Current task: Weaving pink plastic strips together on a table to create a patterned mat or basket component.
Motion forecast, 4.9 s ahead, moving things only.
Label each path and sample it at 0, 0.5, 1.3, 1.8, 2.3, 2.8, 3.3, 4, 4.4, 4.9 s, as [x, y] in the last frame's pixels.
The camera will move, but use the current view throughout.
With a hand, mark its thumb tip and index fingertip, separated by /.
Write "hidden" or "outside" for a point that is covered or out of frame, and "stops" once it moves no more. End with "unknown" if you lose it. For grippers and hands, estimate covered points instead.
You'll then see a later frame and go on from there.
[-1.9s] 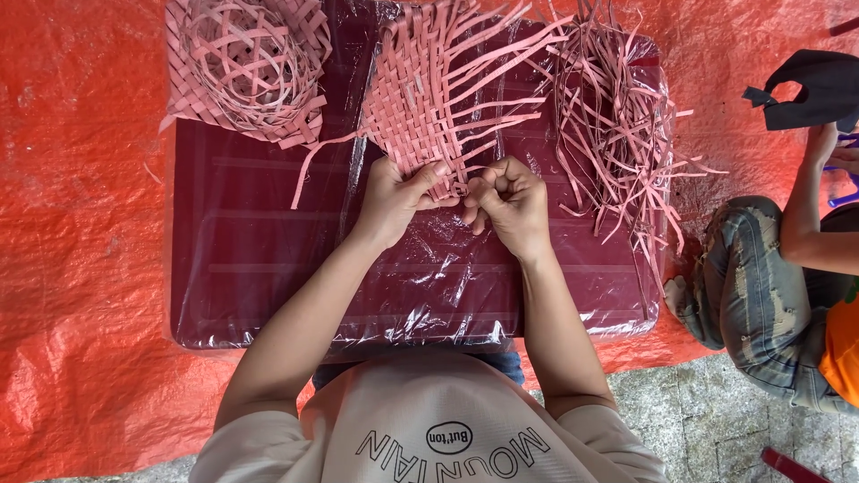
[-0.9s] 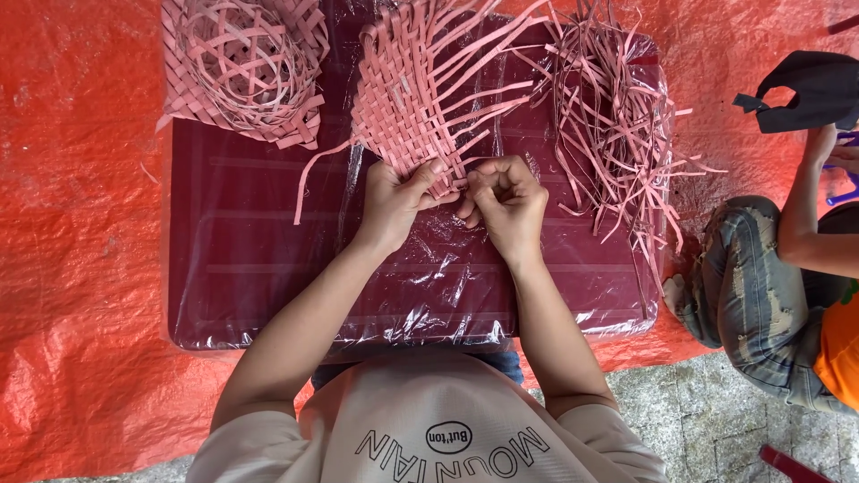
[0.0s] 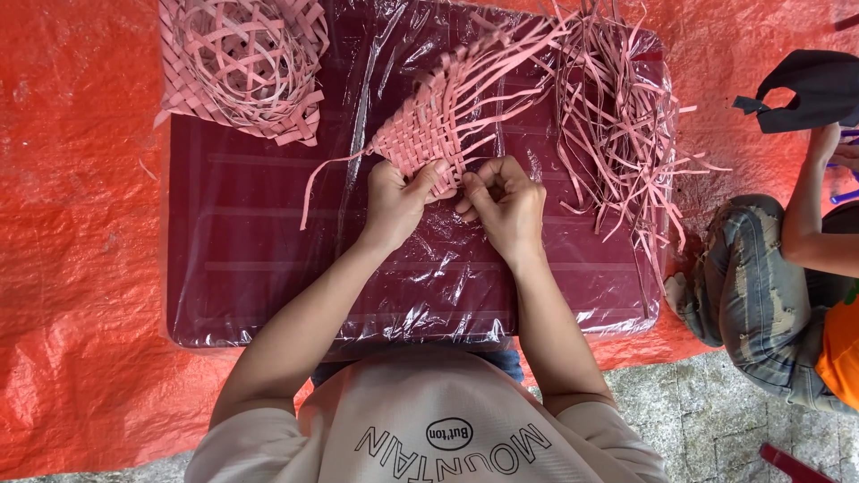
pink woven mat with loose strip ends: [425, 123] [432, 135] [376, 97] [370, 94] [389, 94] [391, 102] [396, 112] [382, 101] [369, 100] [357, 97]
left hand: [430, 168]/[430, 157] [428, 171]/[428, 183] [431, 157]/[430, 150] [431, 159]/[429, 150] [443, 163]/[439, 153] [444, 163]/[437, 146] [440, 167]/[436, 161] [437, 163]/[436, 159] [428, 168]/[427, 163] [436, 162]/[433, 154]
right hand: [468, 177]/[471, 188] [463, 186]/[466, 197] [446, 187]/[477, 162] [459, 181]/[474, 162] [478, 172]/[470, 170] [473, 174]/[469, 168] [469, 174]/[463, 181] [459, 175]/[469, 165] [432, 190]/[461, 164] [437, 186]/[455, 172]

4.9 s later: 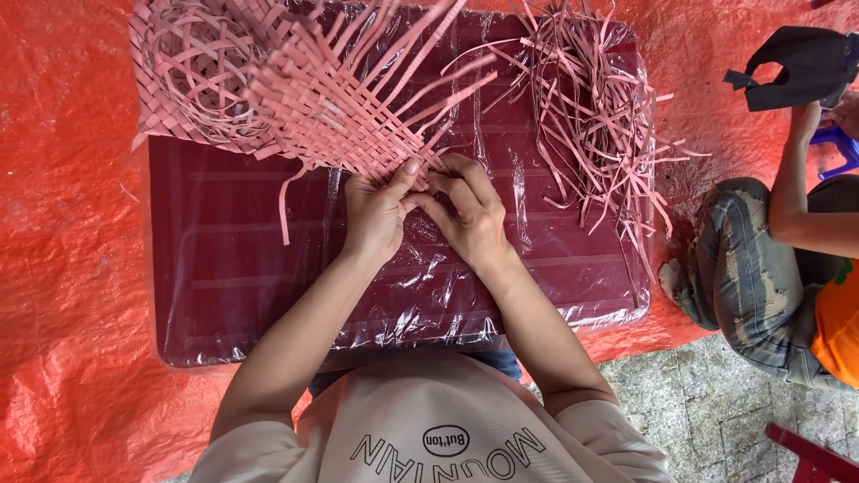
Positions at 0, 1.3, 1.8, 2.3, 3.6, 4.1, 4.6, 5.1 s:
pink woven mat with loose strip ends: [329, 107] [356, 98] [370, 101] [369, 101] [371, 98] [367, 101] stops
left hand: [414, 166]/[411, 158] [428, 174]/[421, 161] [434, 179]/[423, 165] [434, 178]/[422, 164] [447, 180]/[433, 165] [443, 180]/[431, 160] stops
right hand: [414, 190]/[431, 175] [463, 173]/[457, 158] [446, 173]/[455, 165] [445, 174]/[455, 166] [448, 173]/[455, 164] [456, 170]/[458, 167] [456, 174]/[459, 175] [465, 166]/[466, 177]

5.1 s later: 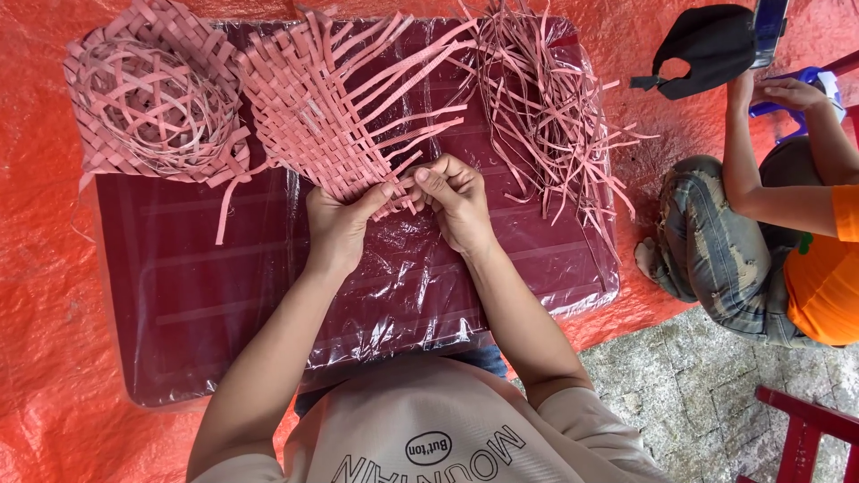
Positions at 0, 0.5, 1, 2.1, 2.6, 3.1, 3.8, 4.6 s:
pink woven mat with loose strip ends: [309, 118] [307, 116] [304, 118] [328, 132] [361, 94] [298, 184] [305, 159] [303, 169]
left hand: [402, 187]/[381, 165] [397, 182]/[382, 172] [391, 185]/[379, 169] [394, 180]/[384, 168] [391, 176]/[377, 157] [375, 208]/[384, 168] [370, 198]/[378, 193] [389, 189]/[408, 212]
right hand: [419, 171]/[422, 182] [429, 165]/[424, 175] [415, 164]/[427, 163] [388, 187]/[391, 177] [418, 166]/[427, 156] [398, 191]/[400, 195] [403, 188]/[409, 186] [413, 182]/[414, 192]

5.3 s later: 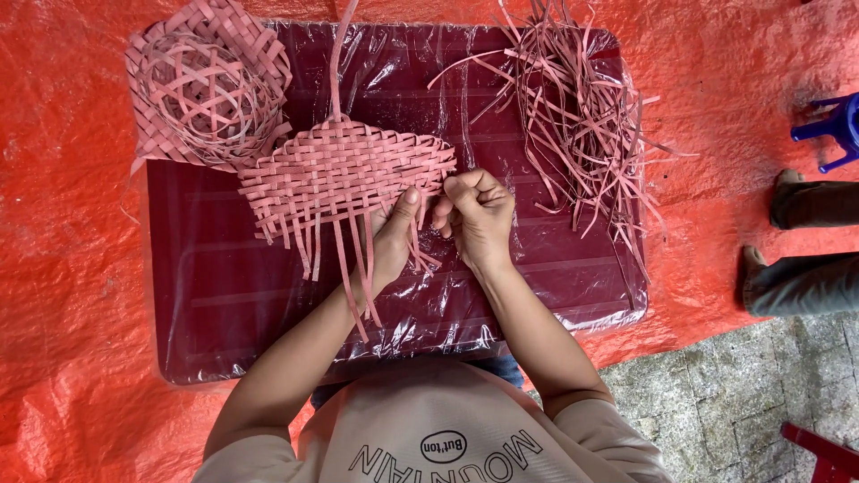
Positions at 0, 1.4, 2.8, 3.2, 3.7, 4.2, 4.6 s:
pink woven mat with loose strip ends: [344, 172] [347, 176] [364, 160] [443, 208] [394, 211] [360, 224] [349, 227]
left hand: [424, 184]/[437, 221] [438, 195]/[443, 218] [426, 221]/[438, 188] [406, 191]/[425, 191] [356, 223]/[367, 217] [282, 212]/[274, 233] [377, 182]/[353, 147]
right hand: [449, 181]/[453, 190] [445, 178]/[452, 183] [440, 196]/[440, 193] [534, 162]/[535, 162] [479, 196]/[477, 197] [409, 189]/[406, 183] [396, 171]/[389, 177]

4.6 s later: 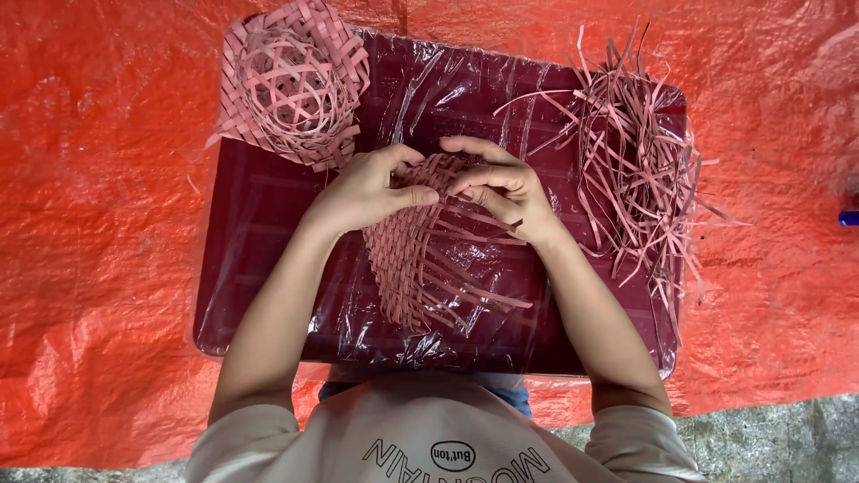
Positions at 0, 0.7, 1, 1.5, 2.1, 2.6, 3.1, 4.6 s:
pink woven mat with loose strip ends: [403, 235] [394, 228] [397, 228] [397, 233] [395, 226] [395, 227] [392, 228] [487, 167]
left hand: [439, 197]/[418, 160] [424, 187]/[403, 145] [425, 191]/[406, 151] [428, 196]/[410, 153] [419, 184]/[400, 143] [420, 184]/[406, 142] [414, 183]/[408, 146] [408, 205]/[404, 180]
right hand: [459, 190]/[452, 195] [432, 166]/[437, 175] [425, 176]/[441, 180] [426, 177]/[435, 184] [429, 170]/[429, 149] [436, 158]/[443, 138] [450, 198]/[440, 185] [429, 222]/[424, 226]

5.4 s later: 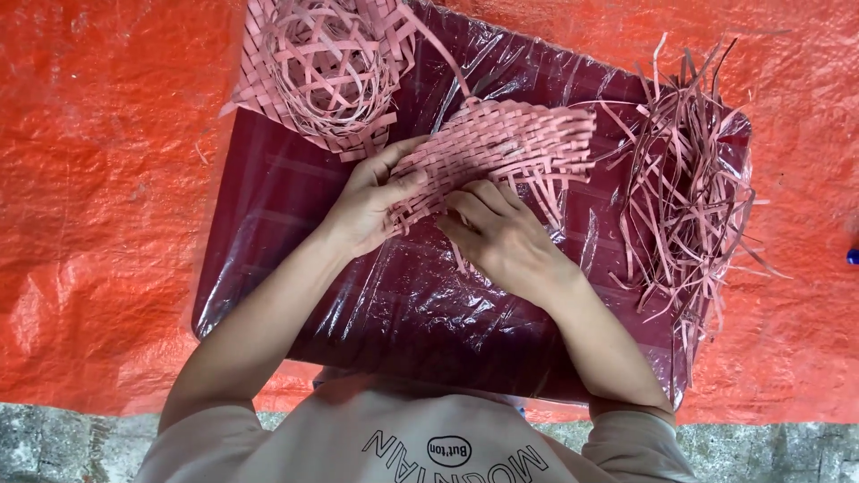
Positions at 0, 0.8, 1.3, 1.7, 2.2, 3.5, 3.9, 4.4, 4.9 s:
pink woven mat with loose strip ends: [490, 145] [489, 129] [492, 128] [485, 123] stops
right hand: [448, 227]/[444, 226] [456, 215]/[455, 218] [466, 194]/[464, 196] [452, 201]/[458, 224] [461, 197]/[467, 217] [458, 191]/[468, 221] [453, 193]/[467, 217] [455, 194]/[468, 216] [446, 193]/[461, 211]

